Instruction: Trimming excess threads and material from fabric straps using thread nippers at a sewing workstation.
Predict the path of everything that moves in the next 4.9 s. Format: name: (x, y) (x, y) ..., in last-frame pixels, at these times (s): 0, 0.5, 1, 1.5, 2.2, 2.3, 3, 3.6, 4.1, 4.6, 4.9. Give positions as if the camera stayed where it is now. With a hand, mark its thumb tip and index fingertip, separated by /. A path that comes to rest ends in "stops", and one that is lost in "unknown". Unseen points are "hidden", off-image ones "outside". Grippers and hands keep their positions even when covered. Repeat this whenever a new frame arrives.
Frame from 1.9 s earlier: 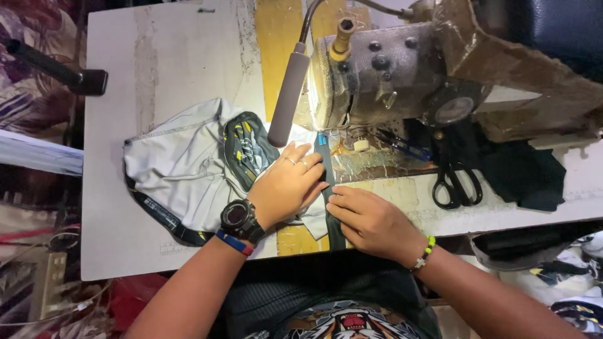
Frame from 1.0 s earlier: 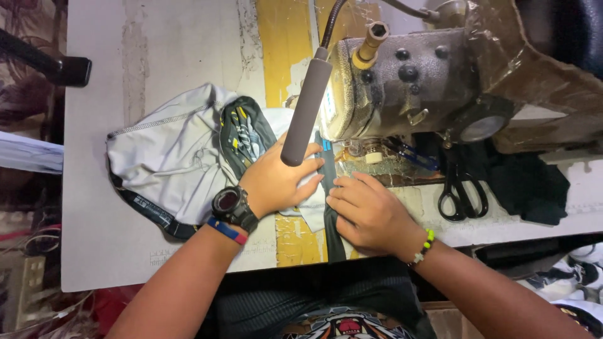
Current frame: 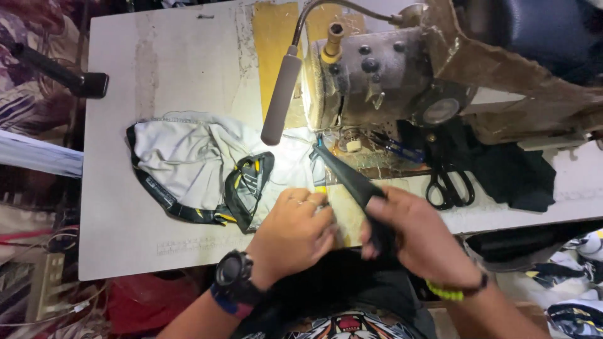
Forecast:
white garment with dark patterned trim: (221, 171) (227, 176) (227, 176) (227, 176) (226, 172) (223, 173) (220, 170) (218, 168) (209, 148) (205, 134) (235, 175)
long dark binding strip: (363, 193) (323, 217) (330, 211) (328, 211) (341, 207) (333, 210) (331, 209) (329, 204) (326, 203) (325, 205) (326, 197)
left hand: (336, 227)/(325, 224) (323, 232)/(337, 241) (337, 230)/(341, 241) (336, 233)/(343, 241) (335, 235)/(340, 212) (328, 235)/(332, 217) (324, 183)/(322, 166) (321, 187)/(320, 173) (311, 160)/(309, 148) (287, 150)/(285, 140) (325, 251)/(313, 238)
right hand: (370, 203)/(368, 211) (314, 311)/(342, 310) (347, 202)/(343, 181) (354, 191)/(350, 170) (344, 198)/(329, 192) (340, 203)/(321, 200) (343, 217)/(322, 207) (342, 220)/(321, 208) (333, 191)/(319, 183) (332, 179)/(316, 171) (333, 217)/(339, 217)

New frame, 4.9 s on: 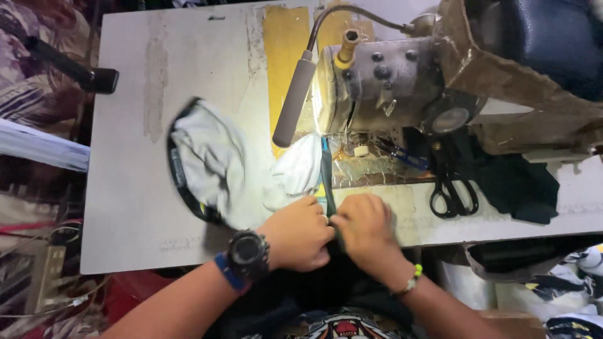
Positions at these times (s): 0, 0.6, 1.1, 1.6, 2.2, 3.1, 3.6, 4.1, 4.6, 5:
white garment with dark patterned trim: (240, 174) (252, 182) (250, 185) (246, 181) (252, 180) (241, 169) (234, 145) (238, 150) (261, 170) (261, 172)
long dark binding strip: (330, 200) (335, 213) (329, 214) (362, 204) (335, 210) (329, 206) (328, 208) (331, 188) (337, 209) (331, 218)
left hand: (327, 253)/(316, 239) (324, 215)/(331, 239) (331, 234)/(340, 243) (334, 186)/(330, 166) (337, 238)/(333, 227) (325, 188)/(324, 175) (316, 161)/(314, 150) (325, 226)/(325, 216) (323, 231)/(337, 235) (334, 240)/(337, 254)
right hand: (336, 219)/(343, 220) (331, 309)/(357, 296) (340, 282)/(333, 267) (377, 180)/(355, 165) (346, 209)/(321, 200) (333, 217)/(322, 207) (329, 191)/(323, 183) (324, 223)/(338, 207) (340, 281)/(361, 278) (323, 325)/(359, 320)

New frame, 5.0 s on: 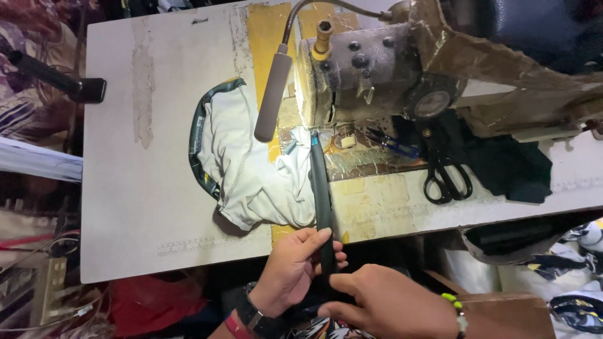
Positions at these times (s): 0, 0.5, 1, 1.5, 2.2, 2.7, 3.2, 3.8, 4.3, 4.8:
white garment with dark patterned trim: (251, 168) (251, 168) (249, 159) (242, 153) (232, 129) (248, 145) (250, 145) stops
long dark binding strip: (323, 207) (325, 196) (328, 201) (327, 202) (322, 199) (326, 195) (346, 206) (323, 209) (326, 205) (361, 193)
left hand: (328, 230)/(332, 243) (343, 230)/(334, 244) (319, 233)/(326, 215) (317, 176)/(316, 164) (307, 152)/(306, 144) (321, 199)/(314, 201) (312, 203)/(322, 193) (323, 225)/(338, 235) (332, 232)/(334, 245) (324, 195)/(329, 189)
right hand: (321, 313)/(356, 305) (333, 235)/(322, 195) (339, 200)/(316, 195) (339, 219)/(319, 208) (326, 189)/(319, 181) (327, 208)/(331, 209) (347, 266)/(365, 272) (327, 317)/(363, 304) (349, 200)/(347, 181) (358, 178)/(354, 170)

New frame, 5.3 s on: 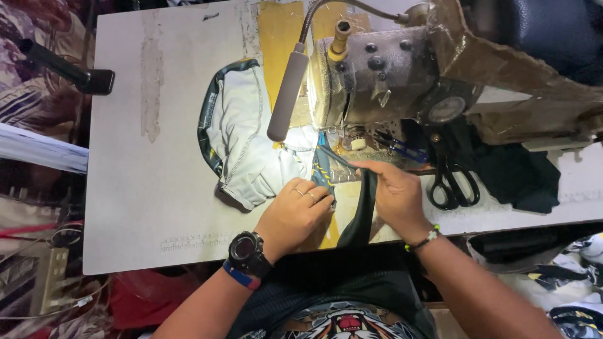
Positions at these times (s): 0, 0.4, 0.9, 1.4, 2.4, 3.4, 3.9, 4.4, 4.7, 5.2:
white garment with dark patterned trim: (258, 149) (256, 149) (255, 147) (248, 138) (243, 116) (242, 119) (241, 113) (237, 102) stops
long dark binding strip: (367, 198) (343, 208) (332, 212) (331, 205) (344, 199) (332, 208) (327, 205) stops
left hand: (332, 204)/(331, 199) (330, 212)/(335, 199) (328, 204)/(321, 197) (317, 180)/(318, 173) (315, 177)/(319, 172) (316, 179)/(319, 170) (315, 168)/(317, 161) (311, 149)/(312, 146) (312, 150)/(313, 146) (314, 149)/(316, 143)
right hand: (364, 167)/(353, 163) (348, 189)/(327, 187) (340, 209)/(324, 207) (340, 209)/(323, 204) (359, 160)/(333, 156) (335, 186)/(319, 177) (330, 181)/(318, 167) (396, 211)/(389, 190) (387, 201)/(379, 181) (370, 197)/(357, 175)

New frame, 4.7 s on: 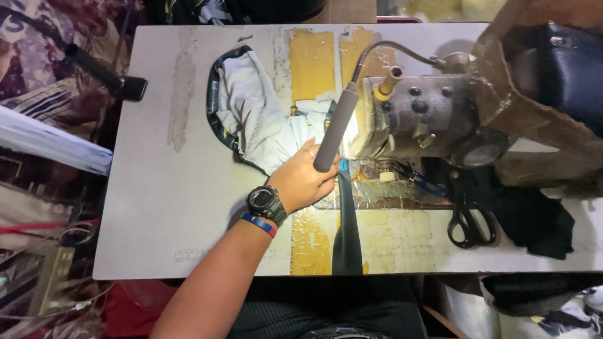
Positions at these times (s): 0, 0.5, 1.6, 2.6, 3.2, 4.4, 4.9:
white garment with dark patterned trim: (268, 121) (268, 121) (268, 174) (270, 162) (269, 150) (266, 146) (213, 118)
long dark binding strip: (347, 231) (347, 231) (367, 181) (362, 229) stops
left hand: (336, 177)/(337, 173) (338, 176)/(339, 170) (343, 190)/(334, 172) (347, 197)/(341, 171) (346, 190)/(338, 169) (328, 172)/(327, 152) (289, 137)/(281, 105)
right hand: (406, 235)/(400, 214) (390, 229)/(379, 206) (352, 214)/(352, 208) (368, 185)/(351, 180) (522, 221)/(528, 201) unknown

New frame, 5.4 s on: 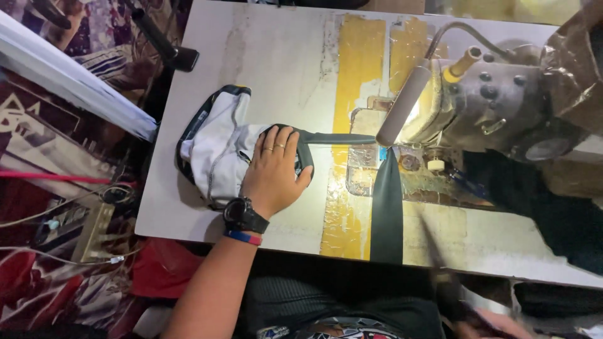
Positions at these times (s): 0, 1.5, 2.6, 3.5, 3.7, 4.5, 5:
white garment with dark patterned trim: (231, 149) (242, 151) (241, 167) (271, 174) (287, 206) (211, 141) (300, 176)
long dark binding strip: (387, 207) (387, 207) (271, 315) hidden hidden hidden hidden
left hand: (308, 167)/(296, 134) (314, 187)/(298, 177) (235, 328)/(261, 320) (283, 157)/(286, 120) (238, 117)/(250, 98) (115, 18)/(109, 15) (304, 122)/(314, 88)

